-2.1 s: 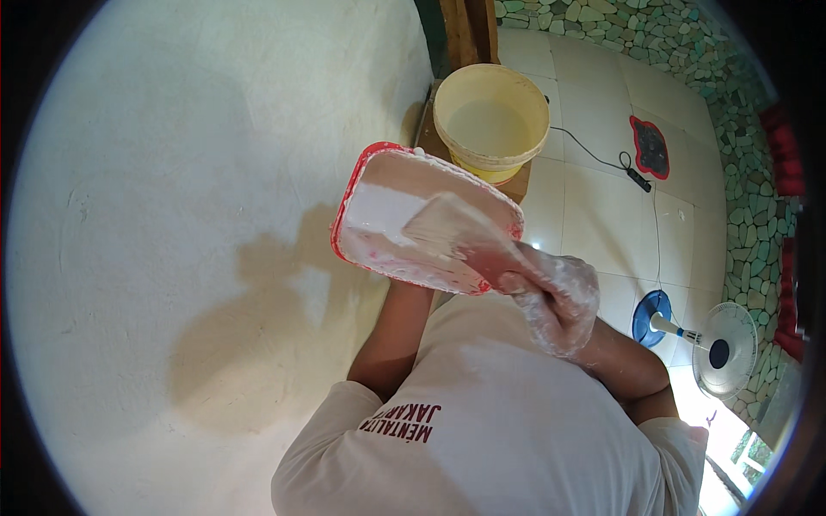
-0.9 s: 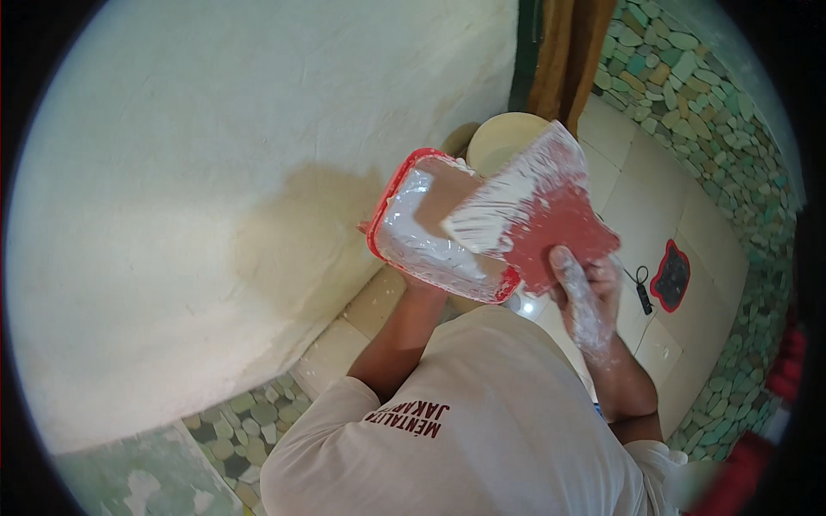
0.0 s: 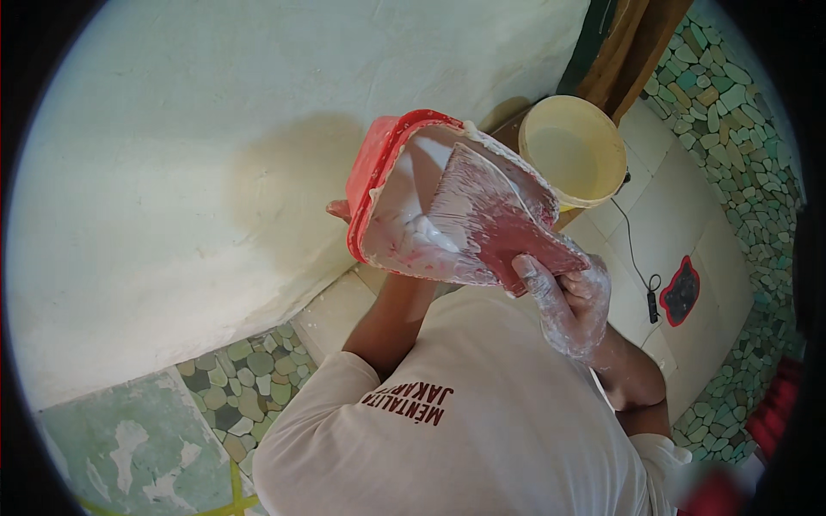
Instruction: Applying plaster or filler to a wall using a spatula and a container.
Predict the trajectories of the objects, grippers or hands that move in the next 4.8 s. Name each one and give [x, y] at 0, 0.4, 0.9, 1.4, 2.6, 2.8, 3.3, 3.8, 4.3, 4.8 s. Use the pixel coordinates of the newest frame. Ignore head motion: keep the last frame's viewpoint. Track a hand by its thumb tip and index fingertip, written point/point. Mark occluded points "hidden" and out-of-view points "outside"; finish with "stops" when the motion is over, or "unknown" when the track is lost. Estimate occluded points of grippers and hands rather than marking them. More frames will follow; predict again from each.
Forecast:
red plastic plaster container: hidden hidden [325, 197] [258, 220] [280, 150] [283, 148] [274, 149] [280, 172] [292, 223] [296, 223]
red plaster spatula: [503, 222] [412, 155] [438, 139] [476, 161] [465, 165] [469, 148] [473, 152] [468, 141] [428, 136] [454, 103]
right hand: [522, 267]/[513, 242] [433, 196]/[423, 176] [461, 165]/[454, 159] [483, 168]/[481, 167] [468, 166]/[467, 169] [473, 143]/[473, 145] [471, 149]/[472, 149] [462, 142]/[462, 143] [424, 145]/[427, 141] [448, 116]/[447, 119]

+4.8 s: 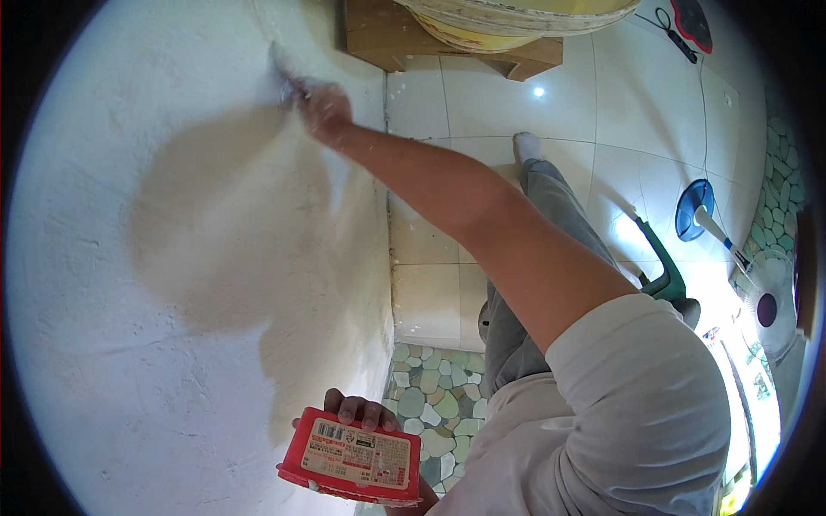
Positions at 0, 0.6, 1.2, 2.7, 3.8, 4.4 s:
red plastic plaster container: [351, 458] [371, 453] [386, 411] hidden hidden hidden
red plaster spatula: [288, 74] [335, 102] [443, 130] [580, 478] [619, 498] [691, 458]
left hand: [301, 424]/[333, 419] [318, 432]/[352, 413] [359, 408]/[375, 367] unknown
right hand: [303, 93]/[306, 93] [339, 119]/[343, 116] [483, 137]/[461, 126] [627, 470]/[615, 483] [664, 494]/[647, 478] [702, 462]/[693, 457]

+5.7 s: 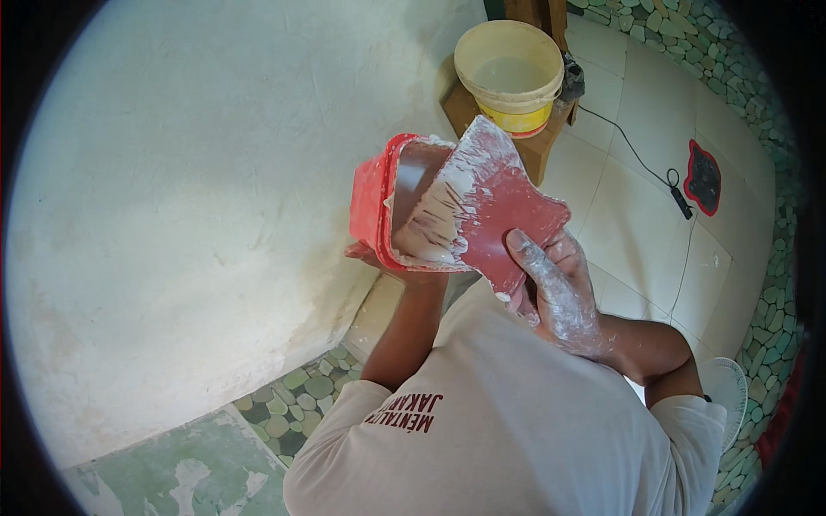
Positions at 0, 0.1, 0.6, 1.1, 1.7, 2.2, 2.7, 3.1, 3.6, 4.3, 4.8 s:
red plastic plaster container: [413, 204] [408, 196] [336, 143] [302, 174] [269, 165] [276, 151] [284, 136] [282, 132] [281, 128] stops
red plaster spatula: [484, 206] [471, 196] [359, 131] [377, 90] [429, 129] [428, 113] [414, 123] [380, 104] [391, 115] [397, 110] [396, 52]
left hand: [338, 253]/[377, 165] [331, 246]/[372, 161] [285, 182]/[319, 129] [267, 163]/[292, 136] [260, 144]/[291, 134] unknown
right hand: [521, 231]/[505, 239] [506, 218]/[490, 226] [384, 134]/[379, 143] [383, 102]/[383, 106] [432, 136]/[432, 135] [425, 112]/[424, 115] [403, 130]/[407, 131] [379, 118]/[383, 116] [388, 124]/[393, 125] [394, 110]/[397, 108] [395, 60]/[395, 57]

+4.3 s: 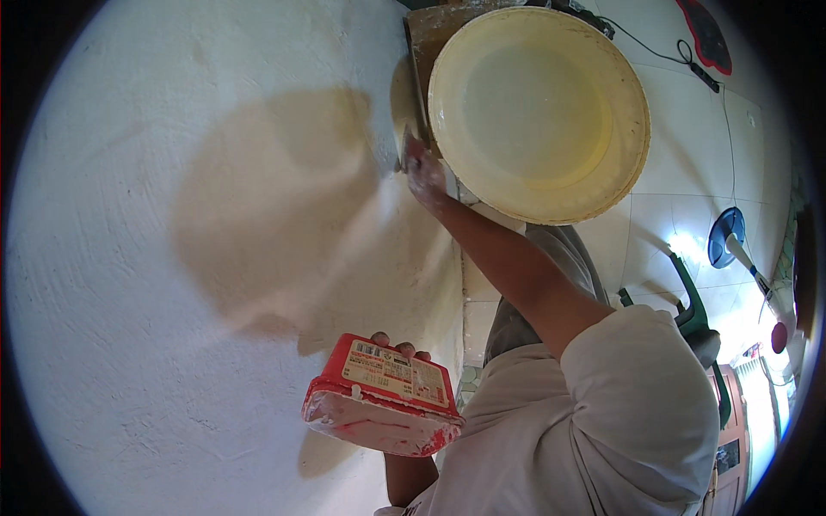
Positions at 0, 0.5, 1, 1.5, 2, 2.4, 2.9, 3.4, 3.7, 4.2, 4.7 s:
red plastic plaster container: [383, 396] [383, 401] [392, 382] [428, 351] [462, 338] [557, 250] [605, 264] [615, 258] [621, 253] [605, 403] [576, 454]
red plaster spatula: [410, 148] [384, 94] [352, 172] [392, 318] [419, 316] [516, 30] [553, 51] [568, 41] [608, 59] [687, 465] outside
left hand: [356, 391]/[385, 344] [349, 399]/[369, 351] [357, 376]/[381, 332] [404, 346]/[408, 311] [440, 355]/[423, 318] [516, 317]/[487, 255] [563, 330]/[538, 264] [563, 339]/[539, 258] [566, 346]/[537, 263] [591, 471]/[539, 429] [584, 485]/[549, 470]
right hand: [408, 151]/[406, 144] [394, 110]/[387, 103] [409, 159]/[376, 145] [416, 300]/[391, 290] [446, 285]/[416, 283] outside outside outside outside [737, 426]/[686, 471] outside

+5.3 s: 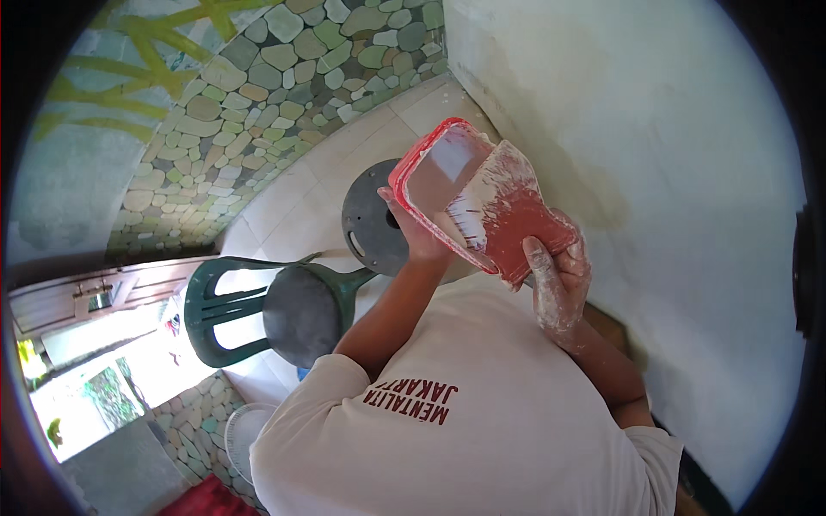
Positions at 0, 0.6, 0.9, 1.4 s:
red plastic plaster container: [452, 193] [409, 134] [388, 90] [379, 19]
red plaster spatula: [511, 213] [536, 25] outside outside
left hand: [377, 196]/[421, 155] [367, 146]/[384, 115] [350, 92]/[367, 69] [347, 21]/[363, 7]
right hand: [534, 243]/[541, 214] [557, 36]/[548, 28] outside outside

